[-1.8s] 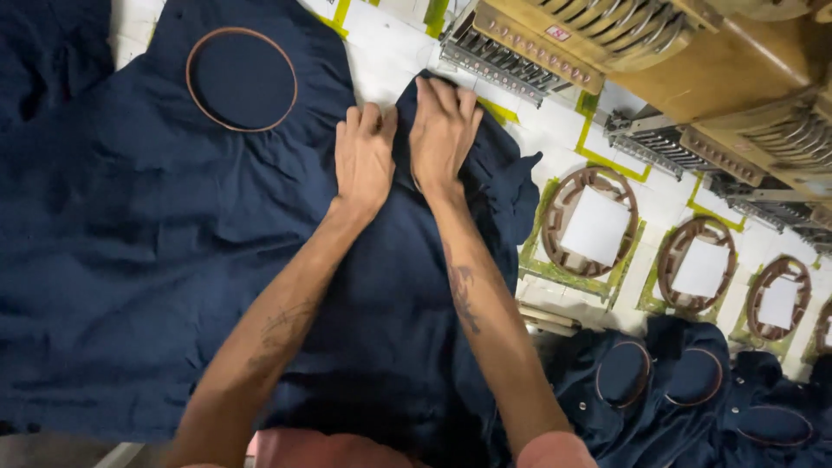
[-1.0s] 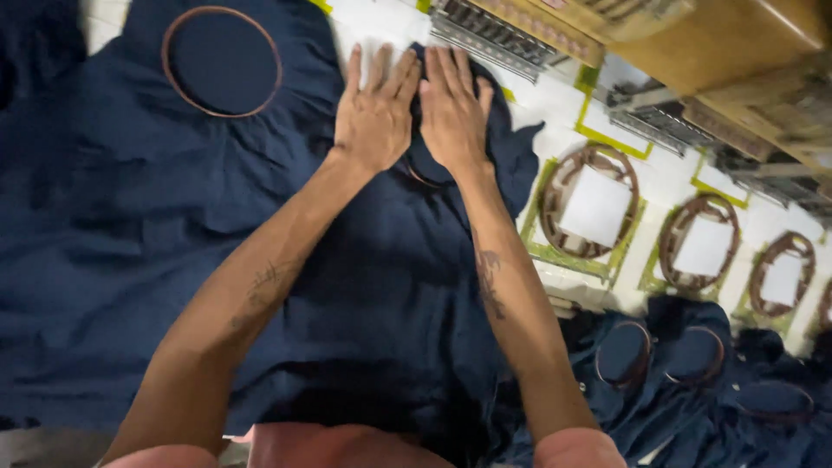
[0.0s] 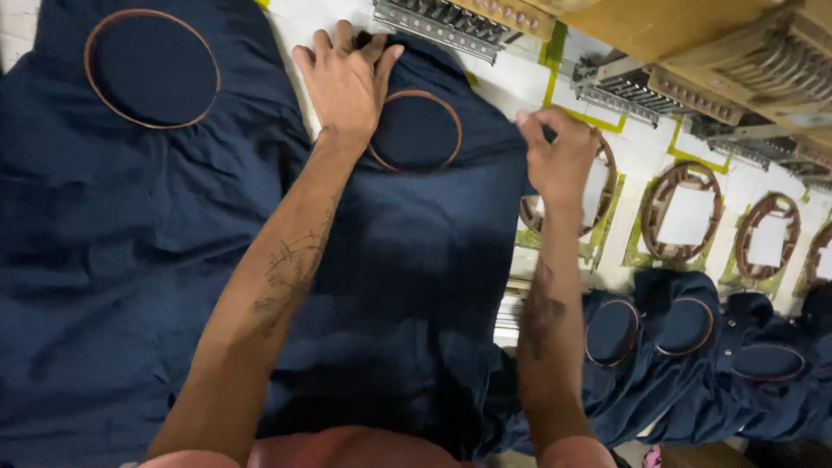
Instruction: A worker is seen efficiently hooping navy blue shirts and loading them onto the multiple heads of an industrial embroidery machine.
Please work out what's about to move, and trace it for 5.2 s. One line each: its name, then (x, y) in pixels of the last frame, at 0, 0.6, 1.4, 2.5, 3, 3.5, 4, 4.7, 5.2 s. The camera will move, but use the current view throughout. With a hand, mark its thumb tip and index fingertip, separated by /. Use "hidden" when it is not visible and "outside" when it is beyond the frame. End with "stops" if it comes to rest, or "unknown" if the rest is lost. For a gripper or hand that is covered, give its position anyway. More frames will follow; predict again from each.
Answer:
navy shirt with embroidery hoop: (410, 234) (396, 246) (399, 252) (400, 250) (393, 250) (387, 246) (389, 249) stops
left hand: (399, 41)/(379, 39) (406, 106)/(386, 50) (433, 189)/(406, 81) stops
right hand: (519, 131)/(515, 133) (447, 136)/(473, 112) (513, 116)/(517, 127) (459, 143)/(464, 140) (473, 133)/(456, 133) (450, 107)/(467, 104) (472, 106)/(481, 101) (469, 132)/(467, 130) (489, 127)/(492, 119)

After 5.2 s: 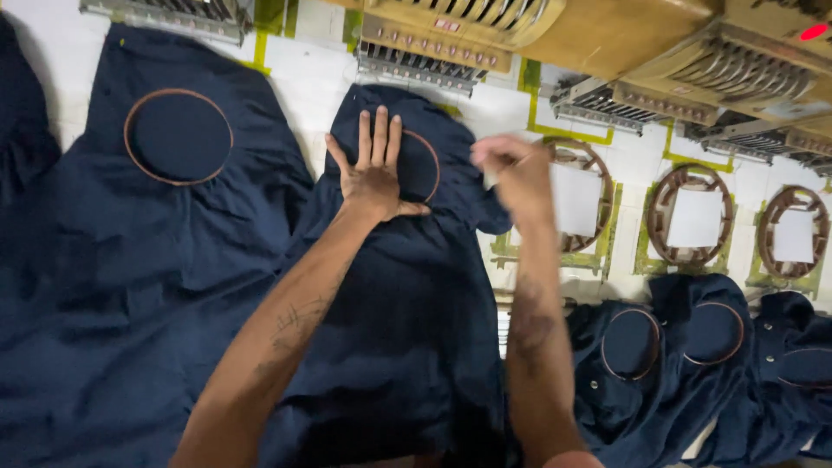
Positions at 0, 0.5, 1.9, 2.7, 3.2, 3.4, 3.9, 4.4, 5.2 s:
left hand: (424, 212)/(394, 119) (423, 212)/(393, 119) (428, 210)/(397, 115) (390, 306)/(395, 304) (411, 214)/(340, 144) (406, 229)/(337, 141) (403, 172)/(346, 97) (412, 240)/(341, 171) (420, 207)/(394, 133)
right hand: (473, 151)/(476, 143) (471, 118)/(468, 119) (467, 154)/(470, 139) (484, 187)/(501, 186) (415, 181)/(447, 135) (412, 177)/(449, 129) (422, 158)/(445, 117) (424, 187)/(461, 137) (419, 185)/(432, 145)

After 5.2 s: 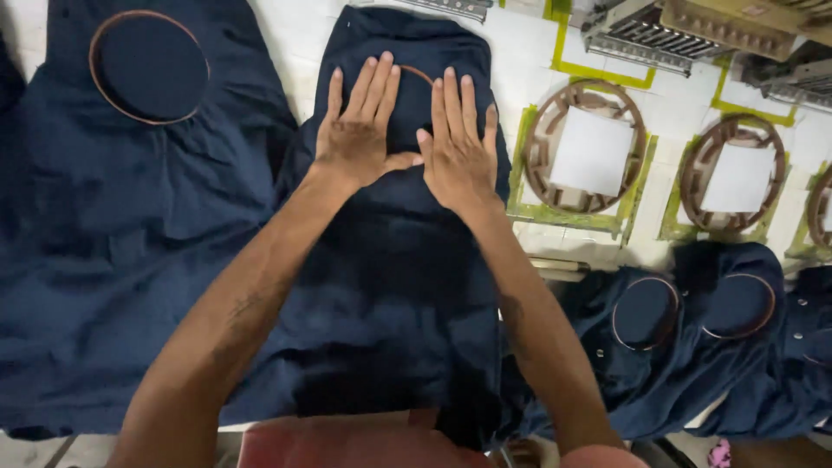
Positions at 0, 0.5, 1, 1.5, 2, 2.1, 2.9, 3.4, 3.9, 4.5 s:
navy shirt with embroidery hoop: (393, 231) (392, 228) (383, 227) (381, 227) (383, 221) (381, 219) (385, 222) (366, 226) stops
navy shirt with embroidery hoop: (618, 348) (618, 348) (618, 348) (618, 348) (618, 348) (618, 348) (618, 348) (618, 348) outside outside
left hand: (424, 153)/(396, 64) (417, 164)/(405, 42) (418, 144)/(406, 12) (425, 188)/(366, 87) (464, 154)/(472, 82) (464, 153)/(470, 82) (402, 193)/(335, 81) (426, 287)/(403, 214) outside/(728, 390) outside
right hand: (422, 126)/(438, 78) (421, 85)/(443, 36) (423, 70)/(447, 21) (461, 122)/(490, 78) (495, 163)/(498, 160) (493, 161)/(494, 159) (410, 172)/(480, 114) (660, 296)/(686, 254) outside outside/(817, 422)

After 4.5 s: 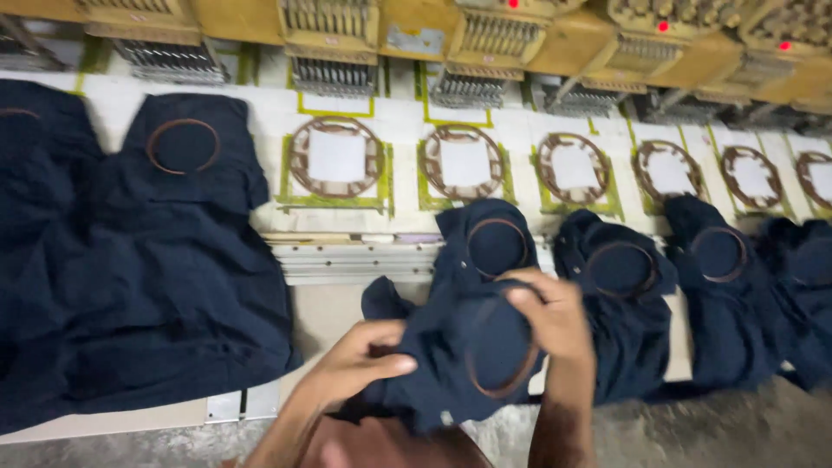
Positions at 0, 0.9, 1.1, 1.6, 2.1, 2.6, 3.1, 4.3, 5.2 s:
navy shirt with embroidery hoop: (449, 351) (392, 325) (395, 319) (395, 316) (401, 324) (365, 327) (358, 323) (256, 232) (309, 200)
left hand: (411, 366)/(418, 353) (392, 311)/(393, 314) (393, 300)/(397, 315) (408, 318)/(403, 339) (398, 387)/(398, 348) (322, 320)/(324, 302) (307, 332)/(303, 309) (177, 269)/(234, 241) (284, 171)/(295, 151)
right hand: (509, 288)/(503, 279) (407, 302)/(409, 314) (430, 280)/(426, 291) (418, 301)/(421, 306) (437, 290)/(435, 299) (401, 315)/(408, 299) (394, 325)/(407, 340) (370, 285)/(391, 246) (365, 184)/(357, 169)

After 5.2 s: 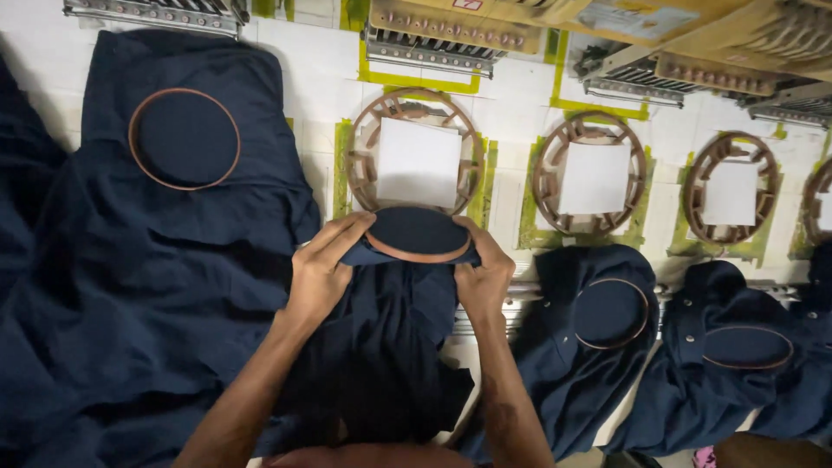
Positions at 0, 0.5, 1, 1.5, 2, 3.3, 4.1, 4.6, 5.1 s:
navy shirt with embroidery hoop: (397, 312) (401, 287) (398, 277) (399, 269) (404, 284) (387, 299) (404, 363) (426, 396) (409, 352)
left hand: (349, 229)/(370, 207) (345, 187)/(377, 160) (371, 157)/(371, 148) (383, 168)/(374, 127) (387, 232)/(369, 194) (361, 438)/(368, 428) outside/(407, 461) (302, 439)/(310, 430) outside/(233, 429)
right hand: (461, 238)/(454, 218) (460, 202)/(467, 192) (445, 195)/(463, 150) (442, 186)/(458, 146) (592, 203)/(591, 183) (431, 235)/(443, 207) (559, 410)/(555, 415) outside outside/(589, 437)

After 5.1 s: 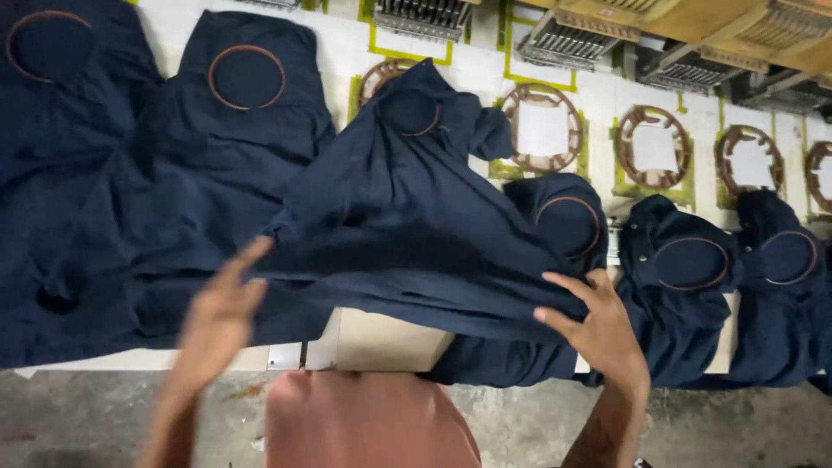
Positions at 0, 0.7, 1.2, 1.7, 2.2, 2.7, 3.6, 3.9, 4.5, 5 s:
navy shirt with embroidery hoop: (403, 214) (384, 233) (382, 233) (389, 213) (392, 205) (381, 209) (381, 204) (389, 204) (401, 202) (395, 195)
left hand: (261, 283)/(266, 245) (198, 351)/(209, 347) (393, 148)/(388, 113) (388, 107)/(382, 79) (391, 111)/(380, 79) (397, 114)/(376, 79) (388, 75)/(374, 47) (397, 67)/(377, 50) (400, 65)/(373, 41) (406, 82)/(386, 47)
right hand: (544, 312)/(549, 276) (470, 351)/(465, 341) (410, 165)/(419, 132) (432, 89)/(439, 68) (409, 62)/(409, 59) (375, 46)/(382, 41) (397, 67)/(411, 44) (450, 68)/(450, 62) (480, 100)/(486, 93) (439, 104)/(441, 84)

